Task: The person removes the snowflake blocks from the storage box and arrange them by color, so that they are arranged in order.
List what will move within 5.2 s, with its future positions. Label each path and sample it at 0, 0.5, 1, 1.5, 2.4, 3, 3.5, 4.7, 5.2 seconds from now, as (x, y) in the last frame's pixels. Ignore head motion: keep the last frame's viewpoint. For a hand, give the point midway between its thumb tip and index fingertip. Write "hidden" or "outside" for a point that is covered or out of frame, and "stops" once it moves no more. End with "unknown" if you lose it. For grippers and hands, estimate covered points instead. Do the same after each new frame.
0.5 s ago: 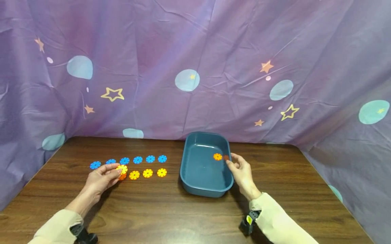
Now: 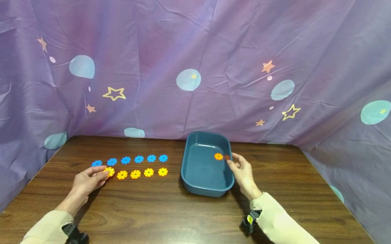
left hand: (119, 169) (115, 171) (114, 172) (114, 173) (165, 144) (219, 136) (226, 136) (222, 152) (223, 156)

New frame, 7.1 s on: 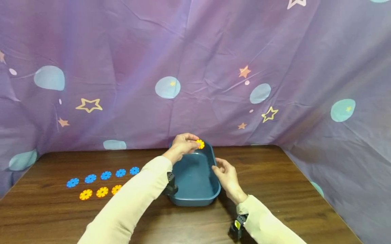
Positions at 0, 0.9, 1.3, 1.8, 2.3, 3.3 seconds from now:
orange snowflake block: (200, 144) (161, 156) (133, 167) (97, 180) (70, 192) (67, 196)
left hand: (205, 142) (165, 154) (140, 163) (105, 176) (80, 187) (75, 191)

